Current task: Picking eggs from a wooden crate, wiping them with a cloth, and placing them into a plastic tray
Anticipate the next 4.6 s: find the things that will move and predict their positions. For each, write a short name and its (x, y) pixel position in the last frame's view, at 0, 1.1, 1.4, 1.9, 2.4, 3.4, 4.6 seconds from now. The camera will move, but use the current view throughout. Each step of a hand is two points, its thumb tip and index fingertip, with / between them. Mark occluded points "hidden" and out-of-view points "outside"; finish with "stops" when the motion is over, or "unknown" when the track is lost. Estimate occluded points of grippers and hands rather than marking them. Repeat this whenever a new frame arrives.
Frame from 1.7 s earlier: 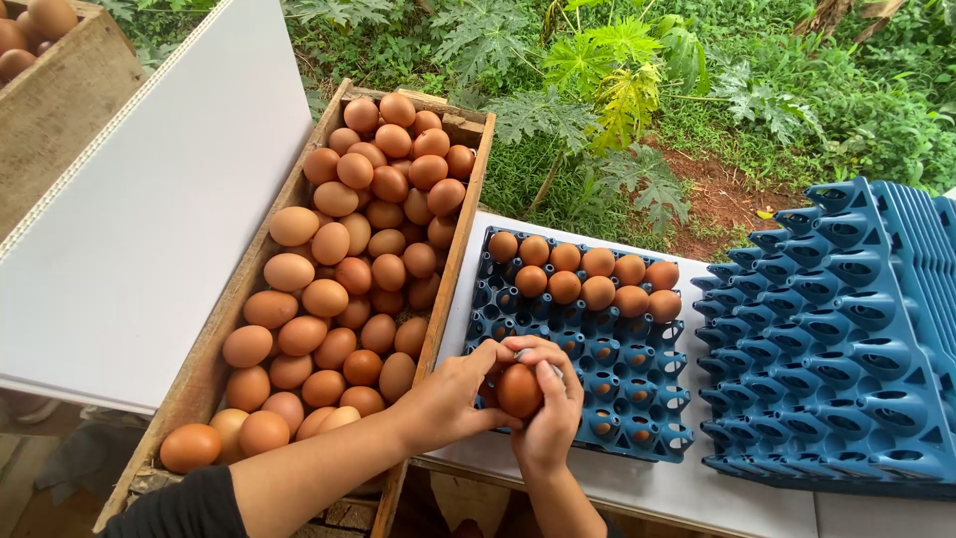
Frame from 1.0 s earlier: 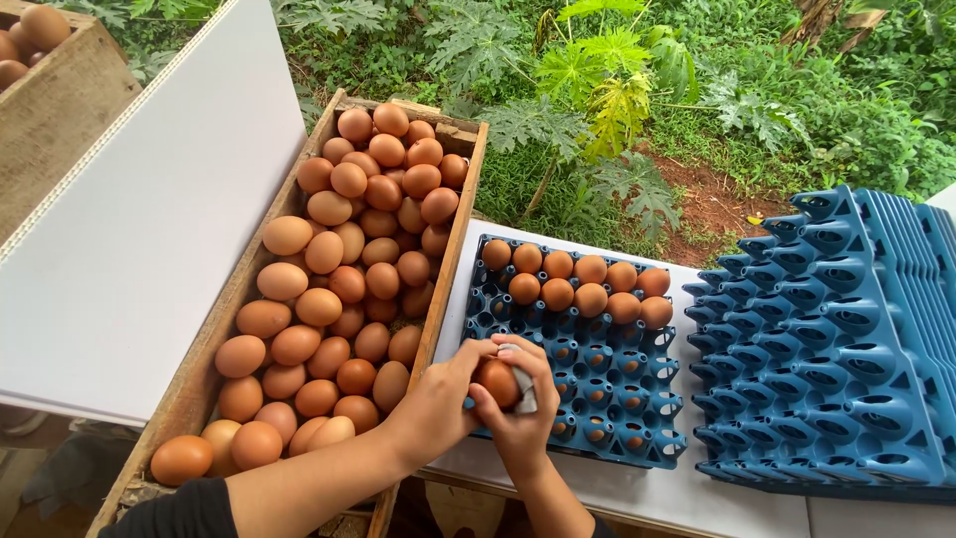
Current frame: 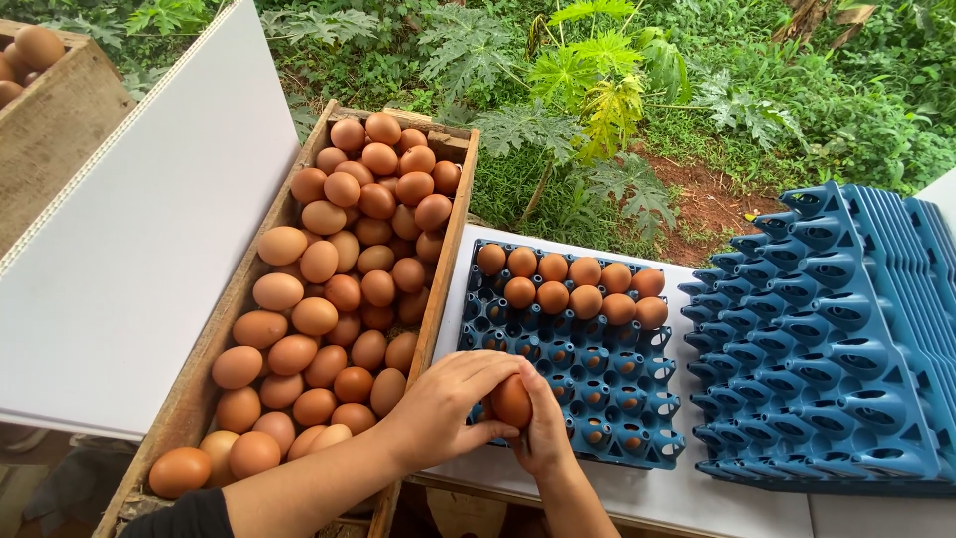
brown egg: (511, 399) (500, 372) (501, 382) (504, 378) (509, 387) (513, 394) (517, 406)
small gray cloth: (526, 438) (526, 415) (518, 411) (522, 418) (539, 380) (549, 410) (540, 413)
left hand: (516, 432)/(525, 370) (501, 393)/(512, 345) (504, 400)/(522, 351) (502, 391)/(516, 360) (506, 400)/(518, 363) (512, 420)/(524, 367) (521, 438)/(535, 376)
right hand: (527, 365)/(495, 364) (526, 413)/(517, 379) (506, 393)/(489, 373) (518, 412)/(512, 377) (540, 370)/(507, 345) (547, 379)/(510, 364) (526, 399)/(493, 377)

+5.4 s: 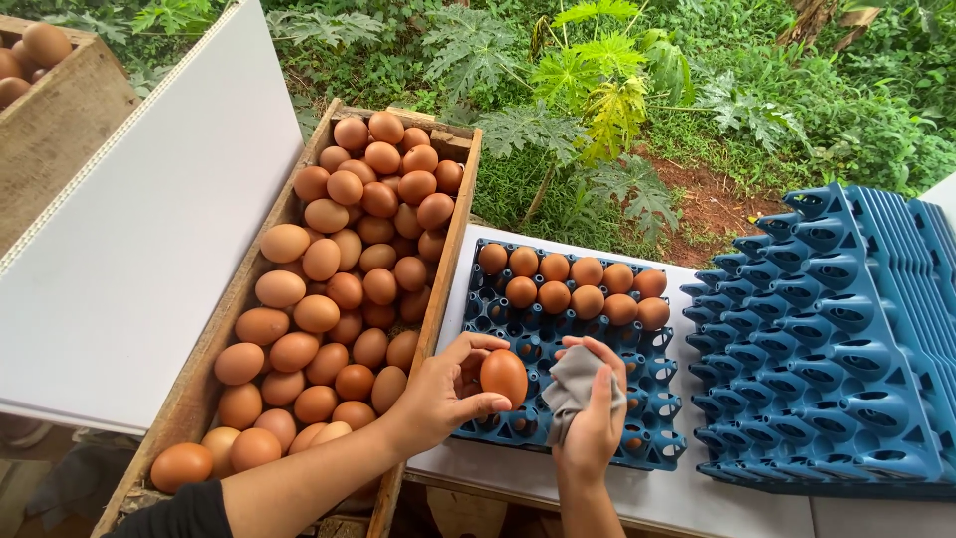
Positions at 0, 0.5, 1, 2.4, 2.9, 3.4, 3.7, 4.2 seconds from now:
brown egg: (503, 378) (511, 393) (503, 401) (523, 395) (513, 405) (506, 403) (505, 407) (490, 377)
small gray cloth: (577, 389) (548, 381) hidden (551, 397) (534, 418) (525, 451) (527, 459) (552, 417)
left hand: (510, 405)/(505, 351) (512, 414)/(519, 370) (515, 430)/(508, 400) (516, 419)/(499, 387) (527, 437)/(536, 371) (524, 436)/(524, 379) (515, 432)/(526, 386) (509, 390)/(505, 353)
right hand: (608, 366)/(585, 345) (540, 362)/(497, 349) (526, 394)/(492, 405) (498, 386)/(508, 373) (504, 404)/(489, 398) (538, 364)/(485, 386) (535, 370)/(504, 429) (558, 375)/(529, 386)

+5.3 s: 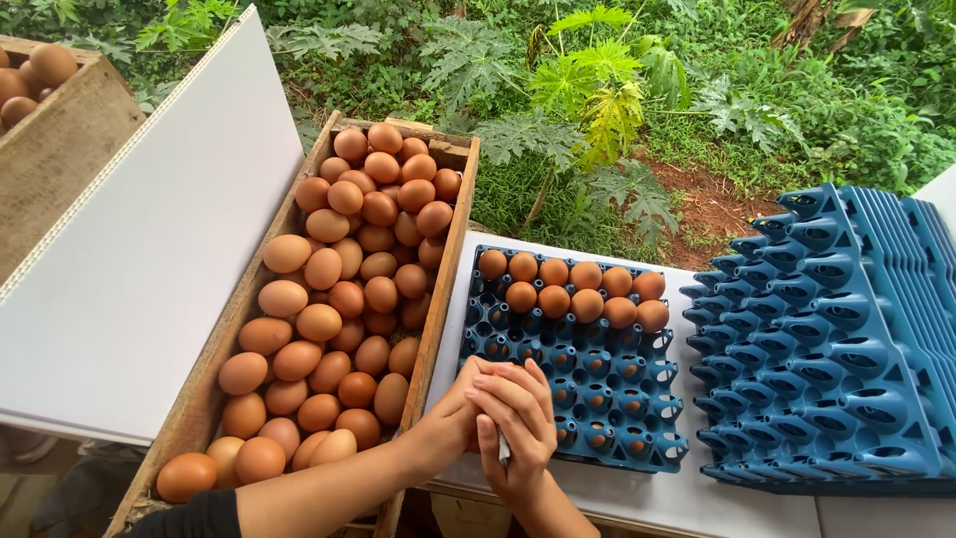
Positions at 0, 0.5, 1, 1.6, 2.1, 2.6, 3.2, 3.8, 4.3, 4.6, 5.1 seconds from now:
brown egg: hidden (510, 398) (524, 417) (527, 398) (515, 403) (494, 377) (510, 408) (503, 388) (503, 392) (503, 397) (516, 415)
small gray cloth: (503, 445) (541, 417) (565, 403) (542, 416) (535, 459) (547, 416) (543, 413) (517, 439) (524, 418) hidden hidden
left hand: (498, 388)/(512, 383) (497, 392)/(511, 389) (524, 441)/(516, 404) (514, 428)/(526, 367) (524, 434)/(525, 379) (517, 401)/(506, 356) (514, 438)/(524, 383) (509, 416)/(495, 383) (511, 416)/(494, 385) (513, 410)/(493, 391) (518, 433)/(523, 407)
right hand: (489, 416)/(469, 391) (533, 403)/(518, 362) (540, 377)/(509, 402) (507, 413)/(511, 383) (537, 406)/(491, 411) (536, 378)/(519, 396) (523, 379)/(494, 368) (533, 459)/(499, 401) (533, 414)/(504, 379) (524, 419)/(493, 392) (526, 392)/(494, 399)

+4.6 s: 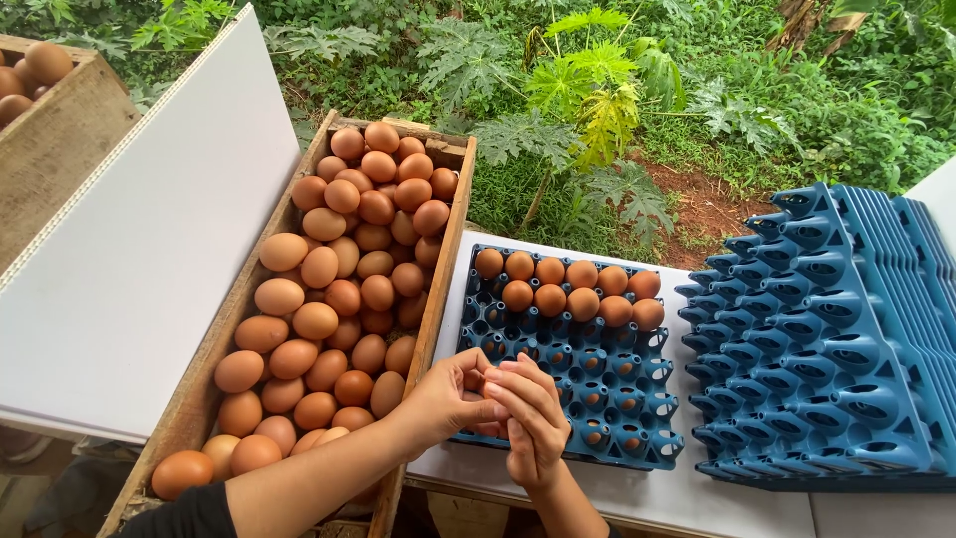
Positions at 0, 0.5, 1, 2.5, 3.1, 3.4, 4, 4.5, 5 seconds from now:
brown egg: (500, 395) (513, 412) (511, 395) (509, 371) (486, 286) (481, 286) stops
small gray cloth: hidden hidden hidden (542, 406) (494, 287) (482, 286) (475, 291) (493, 311) (540, 361)
left hand: (509, 407)/(491, 389) (515, 430)/(520, 405) (518, 427)/(502, 377) (498, 382)/(492, 374) (490, 388)/(495, 385) (488, 395)/(495, 396) (491, 400)/(498, 401) (362, 375)/(353, 333) (301, 379)/(310, 356)
right hand: (521, 415)/(490, 389) (523, 389)/(491, 396) (534, 384)/(498, 369) (521, 375)/(504, 357) (477, 300)/(500, 284) (473, 297)/(496, 283) (480, 297)/(486, 279) (483, 315)/(482, 282) (517, 355)/(510, 330)

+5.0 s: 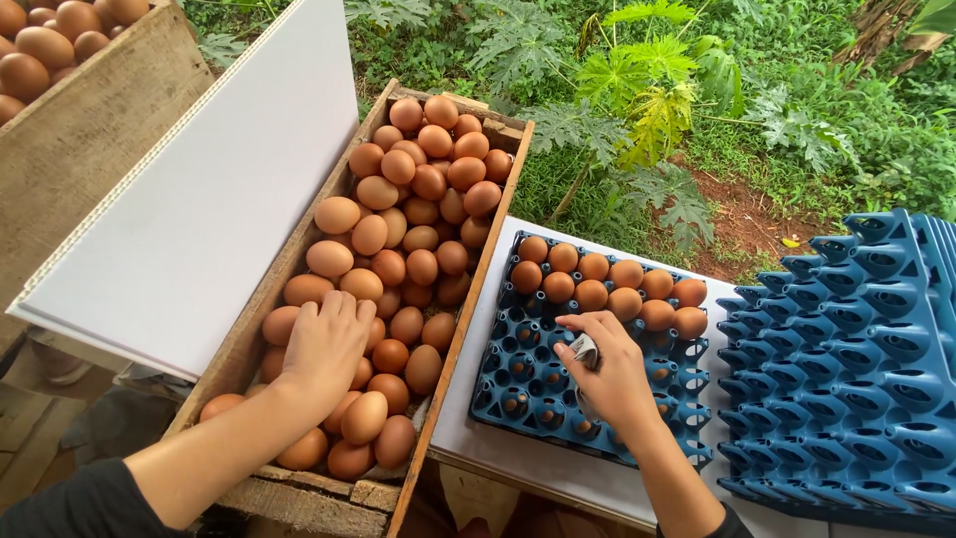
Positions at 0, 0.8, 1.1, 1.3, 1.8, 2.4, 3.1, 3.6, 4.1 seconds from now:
brown egg: hidden hidden hidden (332, 330) (337, 332) (340, 334) (340, 319) (458, 327) (536, 377)
small gray cloth: (583, 354) (583, 379) (581, 382) (580, 382) (581, 384) (584, 388) (589, 394) (600, 393) (577, 381)
left hand: (343, 341)/(355, 320) (337, 334)/(350, 307) (334, 338)/(354, 291) (342, 348)/(360, 287) (349, 359)/(360, 297) (350, 360)/(364, 300) (360, 341)/(355, 277) (444, 311)/(463, 317) (528, 376)/(541, 345)
right hand: (559, 345)/(555, 319) (557, 359)/(553, 336) (555, 364)/(551, 340) (554, 367)/(550, 342) (554, 368)/(551, 345) (557, 371)/(555, 349) (561, 373)/(559, 351) (593, 385)/(574, 337) (584, 374)/(561, 350)

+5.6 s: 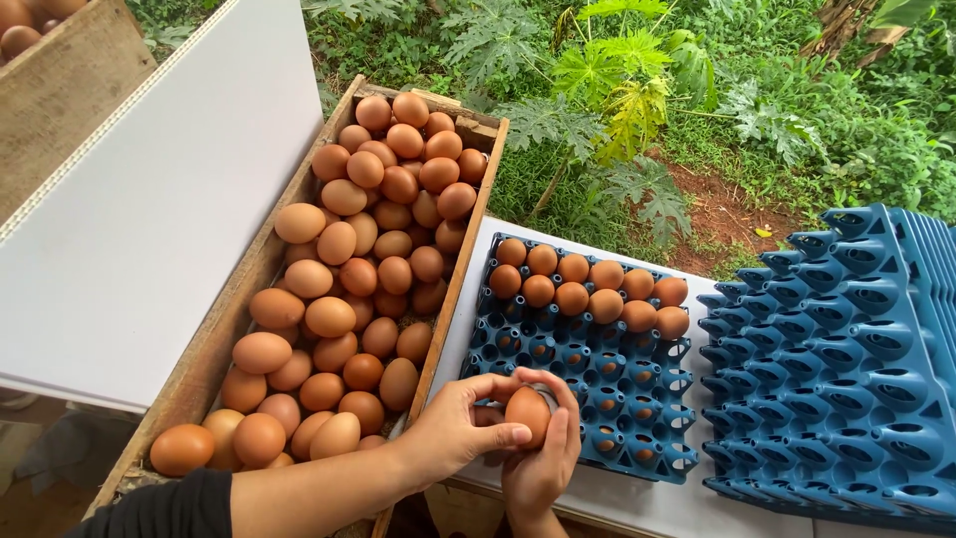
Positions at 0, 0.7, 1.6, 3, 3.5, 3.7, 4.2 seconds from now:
small gray cloth: (547, 398) hidden (515, 482) hidden (499, 419) (485, 428) hidden
left hand: (528, 434)/(533, 389) (528, 444)/(510, 395) (529, 437)/(529, 379) (508, 395)/(532, 383) (482, 367)/(514, 376) (490, 362)/(510, 381) (511, 391)/(517, 398)
right hand: (566, 410)/(534, 382) (541, 398)/(518, 379) (549, 382)/(506, 394) (499, 405)/(479, 393) (491, 413)/(487, 387) (480, 451)/(472, 425) (488, 412)/(475, 393)

